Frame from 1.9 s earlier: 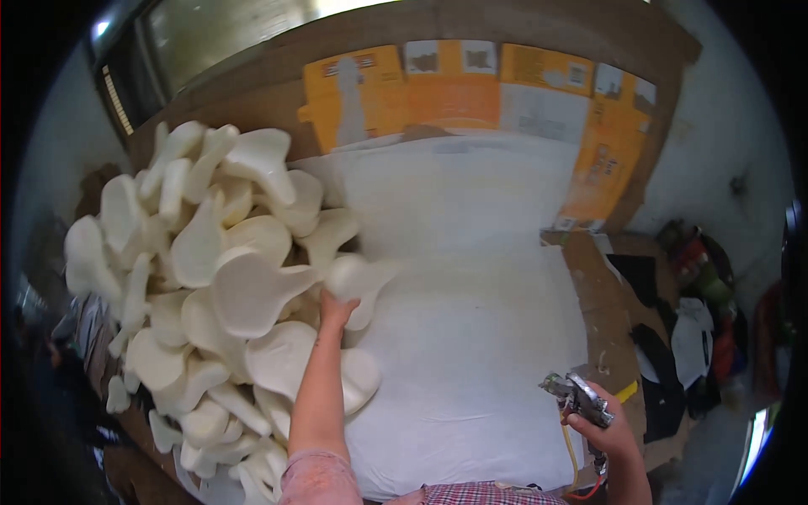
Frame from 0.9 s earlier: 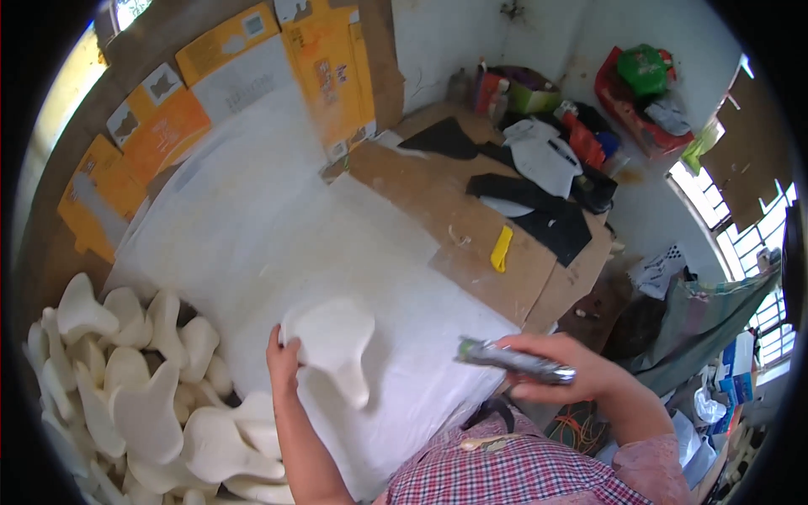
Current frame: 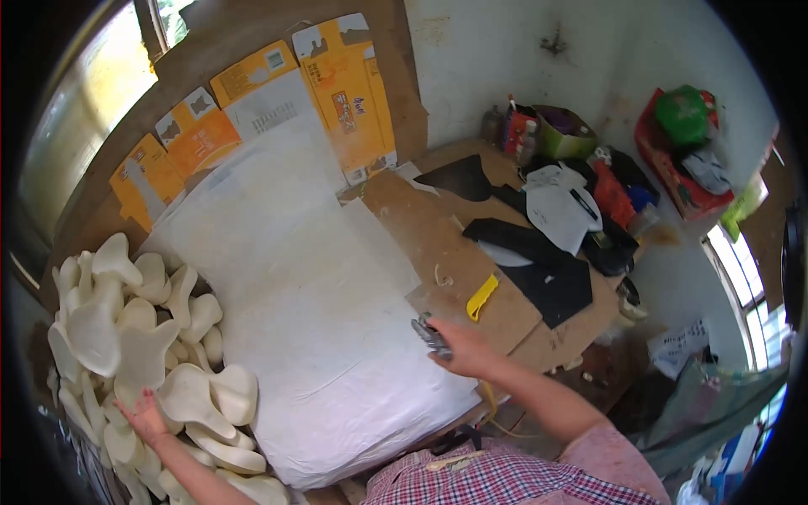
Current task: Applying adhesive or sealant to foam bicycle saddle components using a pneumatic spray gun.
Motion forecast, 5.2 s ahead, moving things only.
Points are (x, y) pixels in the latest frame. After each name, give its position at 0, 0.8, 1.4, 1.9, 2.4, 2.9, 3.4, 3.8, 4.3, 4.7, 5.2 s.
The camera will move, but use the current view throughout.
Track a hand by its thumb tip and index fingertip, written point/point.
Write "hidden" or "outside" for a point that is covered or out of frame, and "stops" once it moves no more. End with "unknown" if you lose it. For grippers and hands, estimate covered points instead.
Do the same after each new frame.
metal pneumatic spray gun: (432, 336) (420, 349) stops
small bunch of white foam saddles: hidden outside outside outside outside outside outside outside outside outside (197, 326)
left hand: (121, 399)/(129, 397) outside outside outside outside outside outside outside outside unknown
right hand: (434, 354)/(432, 325) (456, 281)/(446, 267) outside outside outside outside outside outside outside outside (235, 363)/(241, 327)

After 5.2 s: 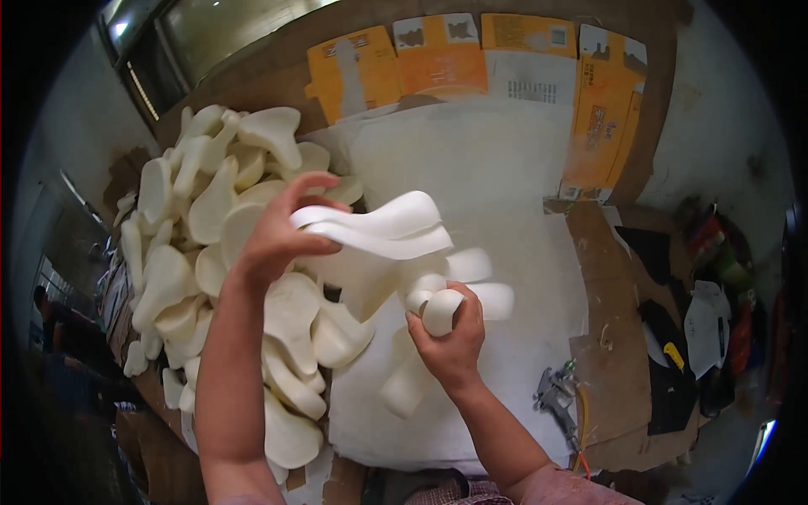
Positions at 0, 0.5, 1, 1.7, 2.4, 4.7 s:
small bunch of white foam saddles: (410, 265) (455, 248) (455, 263) (385, 327) hidden hidden
left hand: (330, 249)/(329, 182) (408, 229)/(392, 227) (444, 298)/(417, 265) (372, 417)/(352, 398) outside outside
right hand: (409, 321)/(446, 289) (447, 288)/(467, 253) (492, 253)/(497, 227) unknown

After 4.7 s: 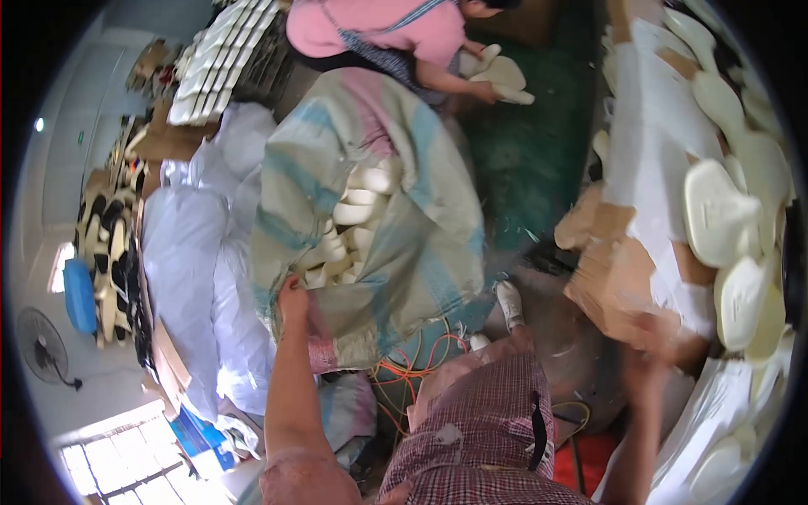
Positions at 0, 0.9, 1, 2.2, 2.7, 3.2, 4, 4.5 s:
striped woven sack: (366, 221) (360, 251) (371, 250) (362, 257) (377, 256) stops
bunch of white foam saddles: hidden hidden hidden (354, 253) (342, 256) (340, 255) (300, 309) (328, 302)
left hand: (305, 284)/(301, 274) (299, 312)/(293, 310) (294, 309)/(288, 307) (346, 316)/(321, 311) (311, 292)/(314, 304) (326, 289)/(323, 300) (257, 394)/(254, 383) (192, 420)/(184, 377)
right hand: (614, 342)/(616, 326) (343, 208)/(342, 205) (367, 233)/(369, 231) (338, 212)/(337, 193) (353, 249)/(326, 233) (353, 262)/(328, 253) (292, 351)/(283, 332) (294, 455)/(288, 427)

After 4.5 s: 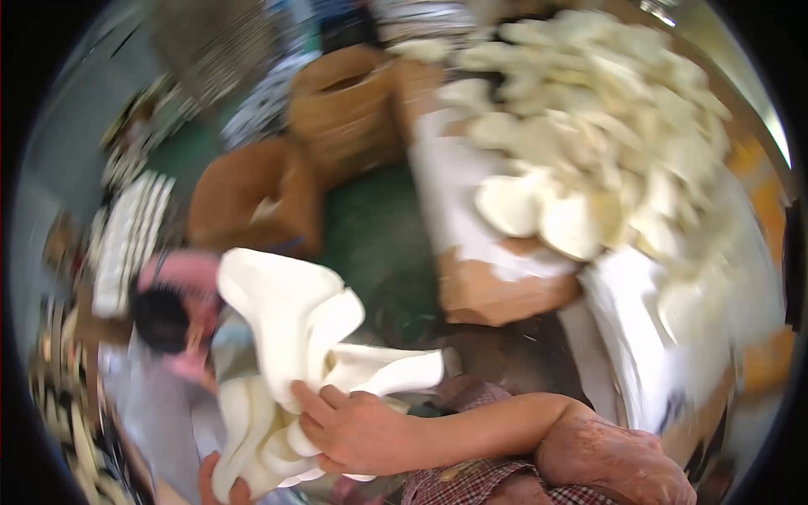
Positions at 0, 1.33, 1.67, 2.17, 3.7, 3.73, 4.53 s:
bunch of white foam saddles: (303, 372) (730, 337) (701, 325) (706, 315) stops
stack of white foam saddles: hidden hidden hidden hidden (304, 390) (304, 390) (307, 367)
left hand: (243, 481)/(223, 457) (738, 330)/(742, 301) (696, 337)/(696, 318) (519, 376)/(510, 366) (338, 427)/(333, 437) (333, 424)/(330, 432) (286, 403)/(290, 405)
right hand: (329, 453)/(317, 419) (736, 390)/(744, 391) (704, 415)/(706, 416) (727, 361)/(731, 354) (301, 392)/(298, 391) (298, 388)/(295, 387) (274, 326)/(265, 323)

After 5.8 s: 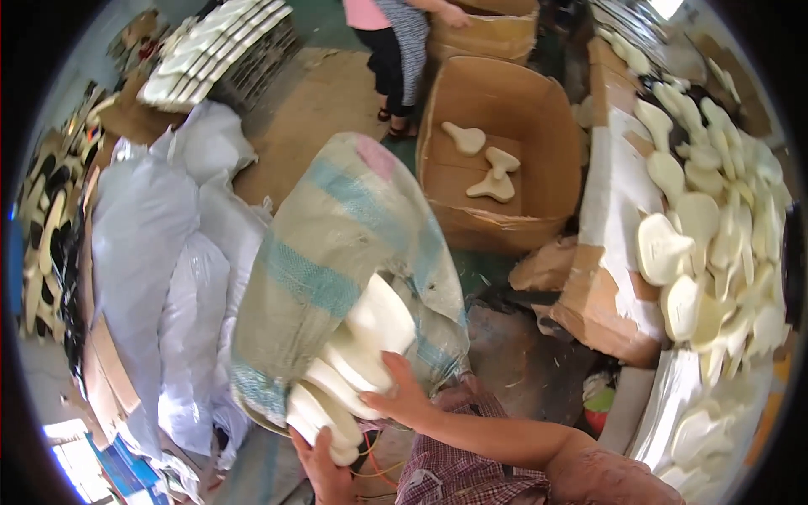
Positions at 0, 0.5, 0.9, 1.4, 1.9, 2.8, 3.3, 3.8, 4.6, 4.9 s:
striped woven sack: (343, 271) (343, 271) (343, 271) (343, 271) (343, 271) (343, 271) (335, 295) (349, 299) (377, 307) (377, 307)
stack of white foam saddles: (350, 366) (651, 355) (728, 468) (701, 466) (704, 460) (691, 458) stops
left hand: (328, 431)/(301, 408) (580, 449)/(579, 386) unknown
right hand: (366, 395)/(385, 353) (610, 447)/(622, 416) (688, 496)/(686, 479) (702, 475)/(705, 472) (708, 481)/(704, 485) (611, 401)/(611, 398) (371, 283)/(362, 258) unknown

